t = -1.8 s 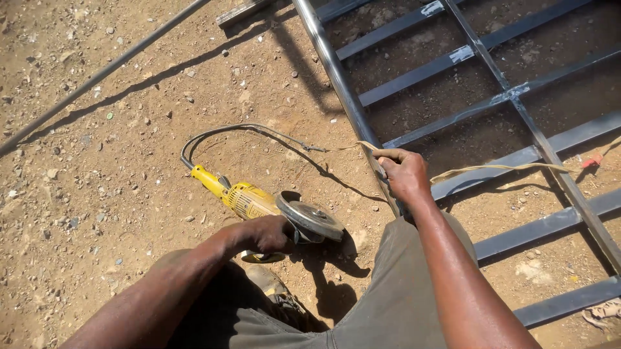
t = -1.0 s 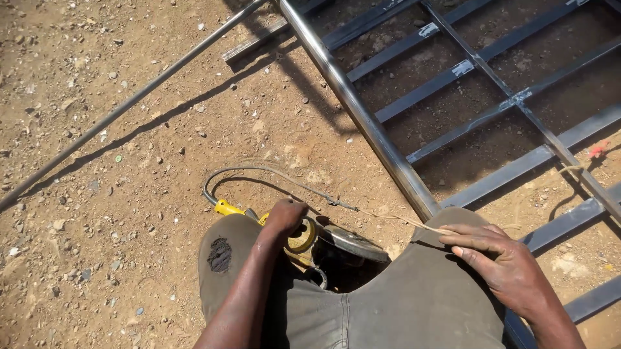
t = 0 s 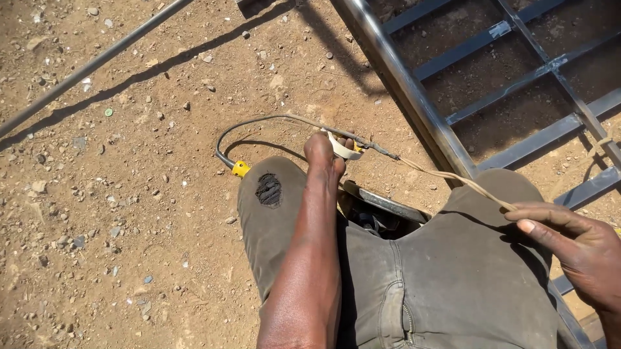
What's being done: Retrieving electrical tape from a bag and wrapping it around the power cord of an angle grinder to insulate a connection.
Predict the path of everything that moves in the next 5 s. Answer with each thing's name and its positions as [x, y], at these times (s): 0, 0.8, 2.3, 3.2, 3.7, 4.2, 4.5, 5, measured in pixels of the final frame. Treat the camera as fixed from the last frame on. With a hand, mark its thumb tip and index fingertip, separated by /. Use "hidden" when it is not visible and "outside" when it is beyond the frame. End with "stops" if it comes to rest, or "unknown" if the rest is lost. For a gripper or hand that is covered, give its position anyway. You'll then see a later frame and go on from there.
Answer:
tape roll with yellow core: [344, 146] [342, 149] [319, 134] [327, 149] [325, 144] stops
grey spliced power cord: [315, 124] [321, 129] [334, 139] [321, 136] [315, 132] [306, 125] [305, 125] [300, 128]
beige twisted extension wire: [485, 192] [504, 177] [490, 157] [488, 153] [485, 153] [476, 146] [472, 148] [461, 151]
left hand: [329, 151]/[333, 142] [322, 137]/[328, 135] [326, 134]/[316, 129] [363, 169]/[368, 159] [357, 161]/[355, 151] [353, 157]/[350, 147] [355, 158]/[351, 147] [354, 163]/[352, 151]
right hand: [521, 224]/[509, 217] [391, 173]/[390, 169] [393, 164]/[388, 167] [385, 169]/[383, 168] [372, 167]/[369, 171] [364, 172]/[365, 171] [366, 173]/[365, 173] [366, 175]/[362, 176]

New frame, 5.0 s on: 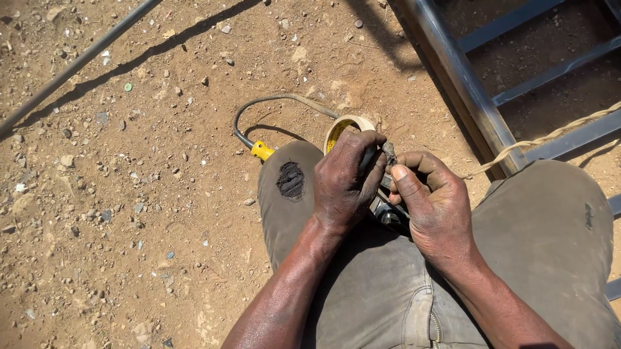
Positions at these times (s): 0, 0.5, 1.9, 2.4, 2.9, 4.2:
tape roll with yellow core: [348, 131] [348, 129] [371, 190] [376, 176] [383, 166] [372, 175]
grey spliced power cord: [325, 110] [323, 108] [335, 118] [329, 118] [326, 117] [322, 119]
beige twisted extension wire: [524, 143] [520, 144] [518, 142] [519, 139] [524, 142] [504, 151]
left hand: [386, 152]/[384, 139] [386, 150]/[385, 138] [388, 151]/[383, 158] [374, 151]/[379, 149] [377, 152]/[385, 147] [363, 130]/[367, 148]
right hand: [399, 167]/[394, 167] [406, 167]/[400, 165] [397, 176]/[396, 170] [403, 165]/[397, 164] [402, 172]/[394, 174] [404, 181]/[402, 179]

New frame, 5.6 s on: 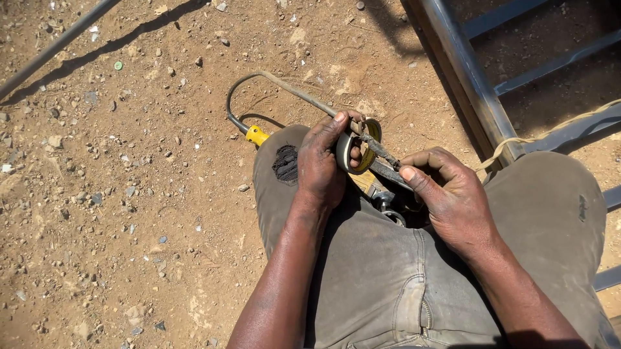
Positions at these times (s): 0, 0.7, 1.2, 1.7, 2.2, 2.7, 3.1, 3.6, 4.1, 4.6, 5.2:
beige twisted extension wire: [519, 141] [521, 135] [521, 144] [512, 143] [526, 134] [535, 132] [529, 131] [524, 135] [515, 137] stops
left hand: [344, 112]/[356, 118] [344, 115]/[357, 121] [345, 116]/[358, 123] [349, 114]/[365, 120] [346, 120]/[366, 112] [344, 122]/[366, 112] [343, 120]/[366, 110] [345, 110]/[367, 108] [356, 103]/[369, 113] [357, 103]/[367, 124] [356, 106]/[365, 121]
right hand: [402, 169]/[401, 166] [405, 171]/[405, 174] [406, 170]/[407, 171] [407, 170]/[411, 165] [407, 169]/[412, 162] [410, 168]/[413, 161] [408, 168]/[411, 160] [410, 164]/[407, 161] [417, 162]/[407, 168] [414, 163]/[405, 167] [377, 147]/[389, 138]

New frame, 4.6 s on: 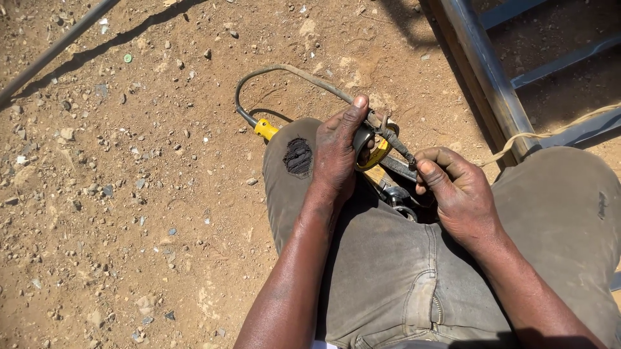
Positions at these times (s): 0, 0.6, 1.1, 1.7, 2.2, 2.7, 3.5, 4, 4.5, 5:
tape roll with yellow core: [375, 144] [371, 149] [376, 148] [377, 141] [378, 141] [383, 141] [382, 143] [379, 141] [383, 142] [391, 149]
grey spliced power cord: [332, 89] [330, 91] [333, 86] [328, 74] [335, 74] [346, 79] [347, 81] stops
beige twisted extension wire: [532, 136] [529, 133] [557, 122] [614, 94] outside [592, 111] [558, 120] [560, 120] [567, 117] [558, 117]
left hand: [367, 96]/[376, 118] [366, 100]/[374, 116] [373, 97]/[380, 120] [374, 96]/[375, 128] [375, 93]/[375, 123] [395, 97]/[390, 115] [386, 99]/[384, 110] [387, 98]/[385, 106] [395, 111]/[392, 101] [408, 120]/[402, 109]
right hand: [424, 159]/[415, 163] [387, 142]/[399, 133] [397, 141]/[402, 129] [396, 135]/[403, 126] [404, 132]/[405, 126] [412, 132]/[417, 126] [403, 129]/[406, 124] [399, 135]/[405, 126] [402, 134]/[412, 123] [414, 126]/[422, 116]

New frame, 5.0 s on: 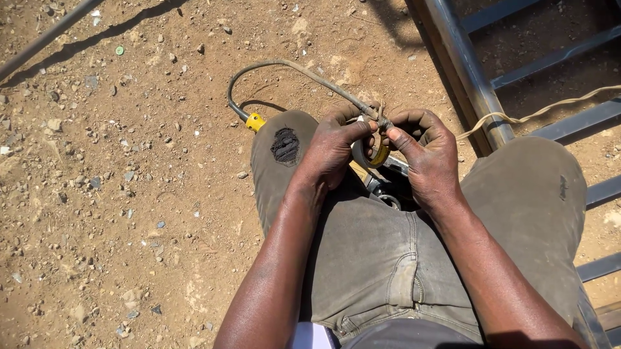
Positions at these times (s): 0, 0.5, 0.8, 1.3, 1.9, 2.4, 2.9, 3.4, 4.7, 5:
tape roll with yellow core: [371, 148] [376, 152] [374, 150] [369, 137] [369, 133] stops
beige twisted extension wire: [516, 120] [522, 121] [517, 130] [516, 123] [514, 130] [531, 127] [539, 126] [546, 125] [620, 103] [609, 106]
left hand: [386, 121]/[381, 111] [390, 129]/[383, 123] [393, 125]/[386, 116] [374, 112]/[374, 104] [372, 104]/[373, 102] [370, 108]/[375, 102] [374, 107]/[378, 101] [372, 109]/[376, 100] [364, 112]/[363, 110] [369, 111]/[368, 108]
right hand: [391, 126]/[398, 118] [397, 127]/[402, 121] [395, 127]/[395, 126] [397, 135]/[395, 125] [401, 135]/[387, 131] [394, 144]/[382, 137] [391, 144]/[389, 140] [386, 144]/[384, 137] [393, 134]/[390, 134] [383, 142]/[376, 139]

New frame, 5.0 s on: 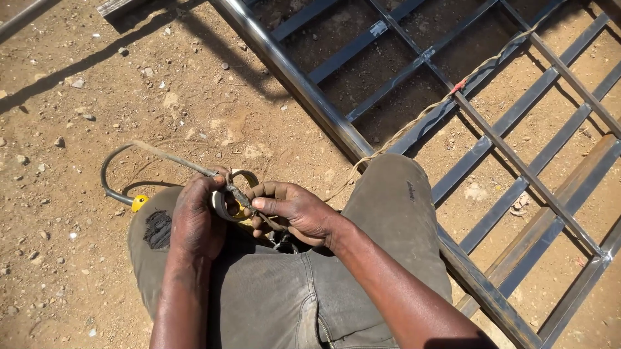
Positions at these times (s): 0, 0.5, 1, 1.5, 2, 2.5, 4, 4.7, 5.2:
grey spliced power cord: [184, 163] [193, 168] [191, 165] [191, 165] [195, 165] [186, 166] [181, 173] [181, 172] [174, 171]
beige twisted extension wire: [400, 133] [384, 146] [387, 141] [396, 137] [389, 140] [377, 148] [373, 155] [372, 152] [363, 151]
left hand: [227, 180]/[228, 177] [229, 183]/[232, 180] [231, 181]/[234, 176] [237, 181]/[235, 179] [238, 179]/[235, 179] [226, 181]/[229, 176] [214, 194]/[221, 184] [214, 190]/[221, 182] [212, 187]/[220, 178]

